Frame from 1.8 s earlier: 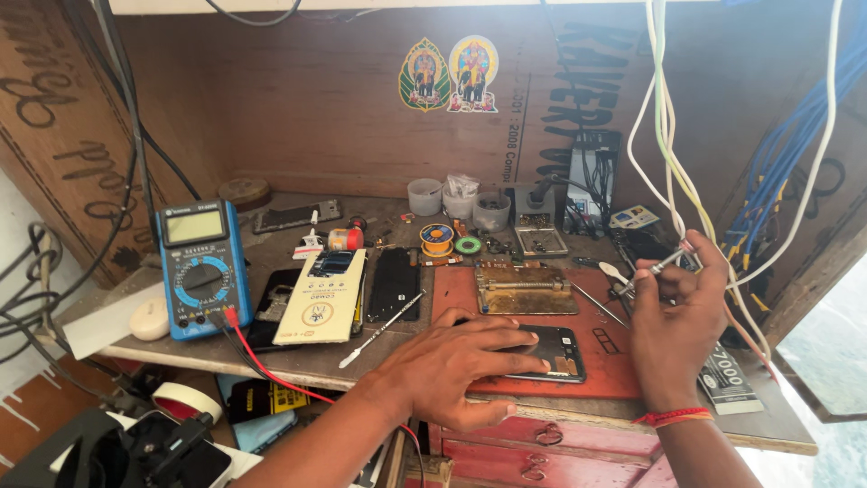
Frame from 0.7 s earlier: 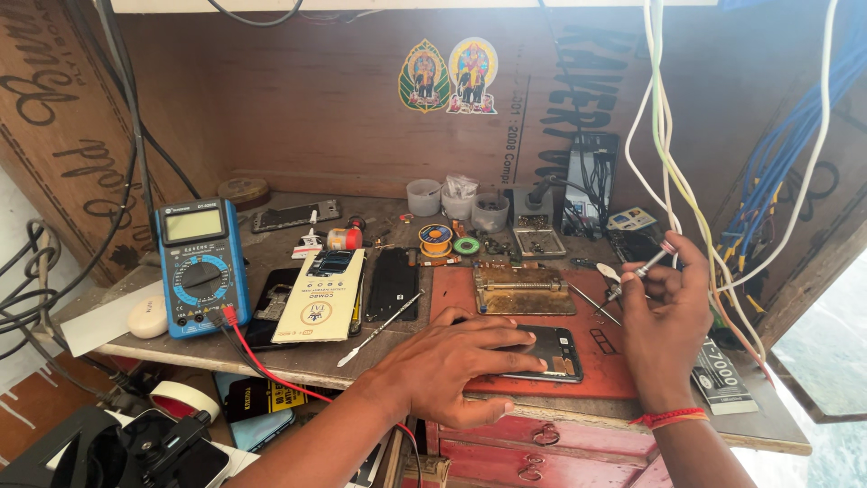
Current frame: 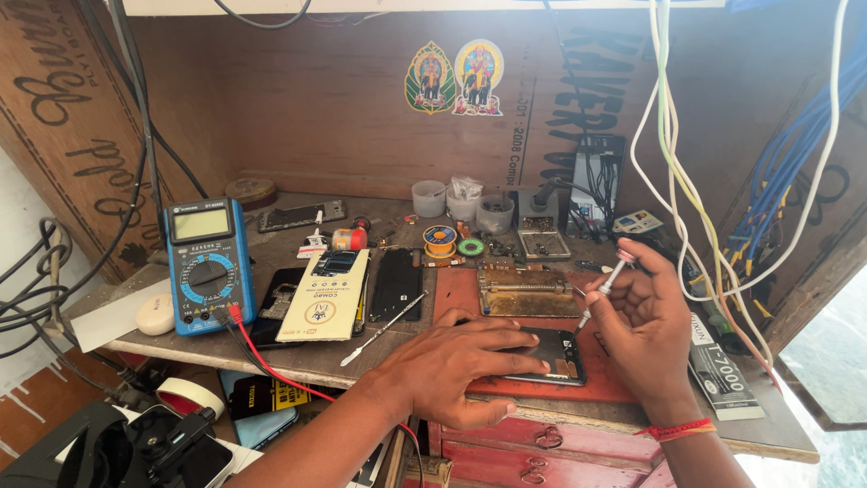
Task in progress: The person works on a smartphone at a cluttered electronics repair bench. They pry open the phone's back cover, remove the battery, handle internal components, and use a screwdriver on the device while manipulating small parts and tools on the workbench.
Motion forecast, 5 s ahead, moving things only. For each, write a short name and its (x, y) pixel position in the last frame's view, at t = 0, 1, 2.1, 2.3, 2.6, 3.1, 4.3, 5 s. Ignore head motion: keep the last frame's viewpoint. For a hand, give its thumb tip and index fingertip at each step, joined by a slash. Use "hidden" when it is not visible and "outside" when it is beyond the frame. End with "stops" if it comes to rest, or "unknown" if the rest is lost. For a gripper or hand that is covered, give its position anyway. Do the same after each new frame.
silver precision screwdriver with pink cap: (603, 290) (594, 291) (586, 293) (584, 293) (586, 294) (588, 294) (586, 295) (673, 272)
right hand: (592, 296)/(622, 244) (583, 300)/(608, 245) (584, 308)/(598, 245) (576, 313)/(594, 247) (570, 313)/(592, 246) (573, 311)/(597, 245) (576, 310)/(593, 246) (656, 275)/(717, 237)

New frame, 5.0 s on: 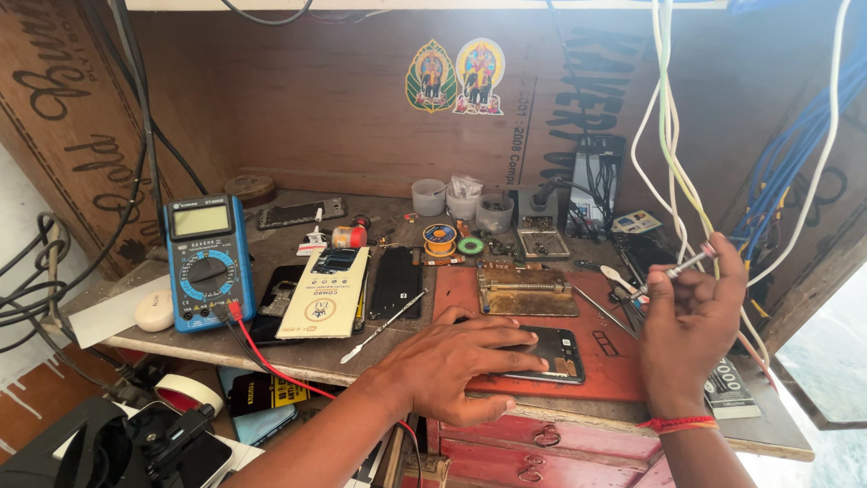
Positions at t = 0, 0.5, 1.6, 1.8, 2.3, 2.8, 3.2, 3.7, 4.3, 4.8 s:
silver precision screwdriver with pink cap: (672, 272) (653, 279) (640, 280) (621, 285) (591, 301) stops
left hand: (497, 410)/(540, 367) (500, 410)/(541, 366) (503, 411)/(541, 365) (501, 411)/(539, 366) (499, 411)/(539, 366) (498, 411)/(539, 368) (499, 411)/(539, 366) (500, 414)/(542, 364) (531, 441)/(571, 373) (530, 440)/(564, 379)
right hand: (654, 275)/(716, 238) (642, 280)/(681, 238) (627, 278)/(668, 238) (607, 284)/(640, 241) (578, 303)/(593, 257) stops

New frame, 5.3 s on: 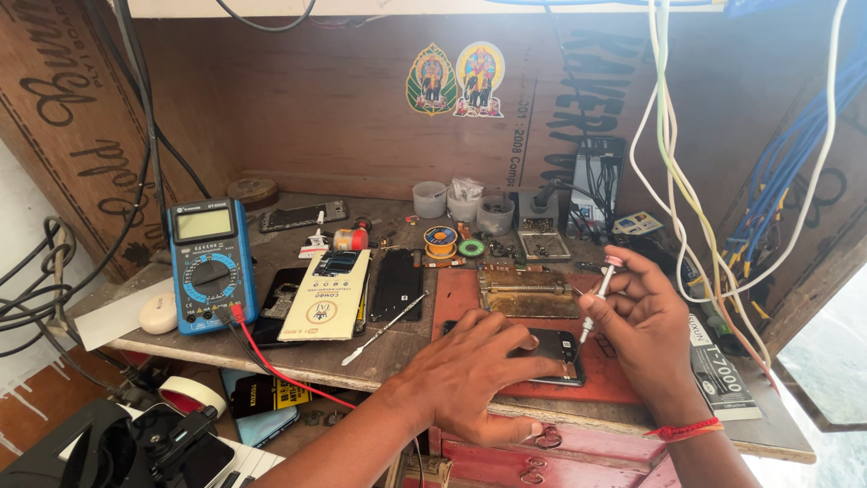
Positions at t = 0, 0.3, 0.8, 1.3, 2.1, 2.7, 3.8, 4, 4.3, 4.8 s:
silver precision screwdriver with pink cap: (597, 301) (591, 306) (588, 306) (589, 306) (588, 310) (586, 313) (581, 314) (583, 312) (586, 311) (578, 314)
left hand: (531, 436)/(559, 374) (530, 435)/(552, 374) (533, 436)/(553, 381) (531, 438)/(559, 380) (529, 434)/(550, 374) (528, 430)/(550, 373) (528, 425)/(548, 372) (529, 412)/(551, 371) stops
right hand: (587, 302)/(607, 248) (579, 308)/(595, 254) (578, 312)/(594, 257) (578, 311)/(594, 257) (588, 320)/(594, 256) (589, 327)/(589, 262) (585, 329)/(587, 263) (575, 329)/(586, 260) (583, 324)/(591, 262) (587, 330)/(583, 270)

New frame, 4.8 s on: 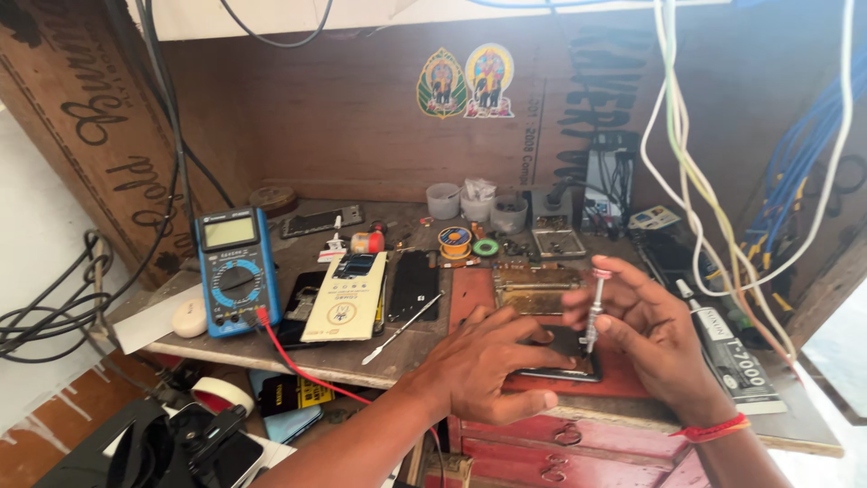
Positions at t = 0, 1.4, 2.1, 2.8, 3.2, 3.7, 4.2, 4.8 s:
silver precision screwdriver with pink cap: (595, 310) (597, 310) (595, 311) (667, 278) stops
left hand: (546, 409)/(569, 369) (544, 412)/(569, 366) (544, 411)/(566, 367) (542, 413)/(555, 343) (528, 380)/(528, 303) (481, 408)/(483, 326) (476, 421)/(491, 344) (468, 392)/(477, 340)
right hand: (603, 326)/(599, 266) (583, 329)/(594, 259) (586, 329)/(592, 265) (655, 285)/(706, 230) (654, 290)/(692, 242) (653, 289)/(691, 242) (655, 289)/(694, 244) (657, 289)/(698, 245)

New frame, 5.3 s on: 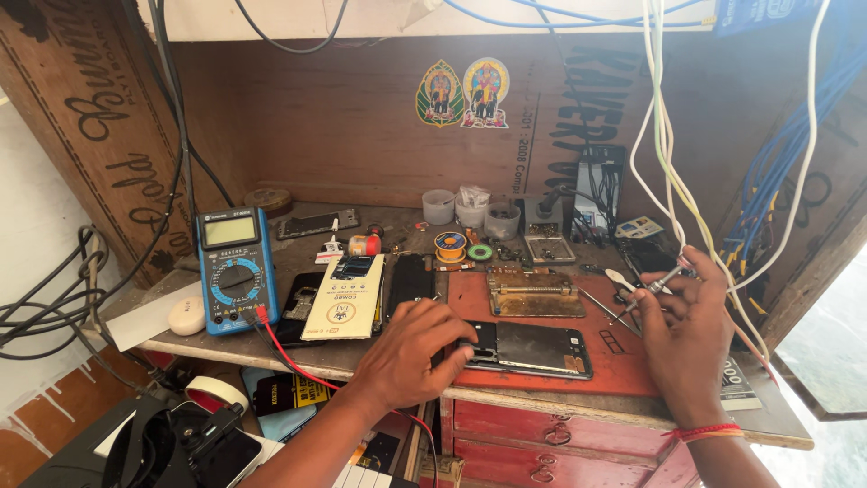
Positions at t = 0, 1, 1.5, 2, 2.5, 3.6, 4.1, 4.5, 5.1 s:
silver precision screwdriver with pink cap: (654, 287) (649, 290) (648, 290) (655, 290) (655, 287) (543, 312) (541, 314) (537, 313) (509, 309)
left hand: (467, 357)/(466, 341) (470, 369)/(469, 356) (469, 368)/(471, 363) (465, 365)/(472, 359) stops
right hand: (645, 294)/(687, 251) (637, 295)/(677, 251) (639, 296)/(678, 251) (646, 295)/(684, 254) (642, 291)/(692, 251) (536, 319)/(567, 270) (535, 321)/(566, 270) (530, 321)/(560, 266) (499, 327)/(512, 261)

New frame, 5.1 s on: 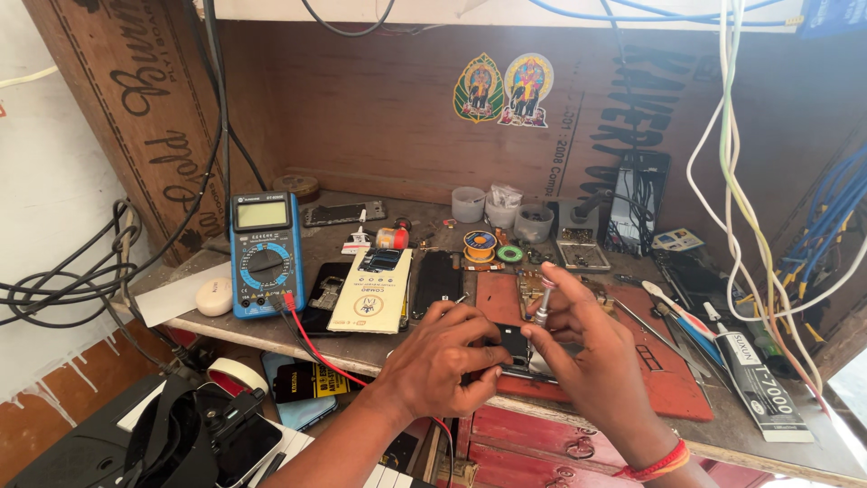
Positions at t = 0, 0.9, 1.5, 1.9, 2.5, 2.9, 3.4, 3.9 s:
right hand: (528, 333)/(547, 265) (531, 335)/(533, 272) (533, 336)/(539, 272) (523, 337)/(549, 267) (521, 337)/(528, 278) (519, 335)/(533, 271) (530, 337)/(527, 279) (520, 330)/(536, 267)

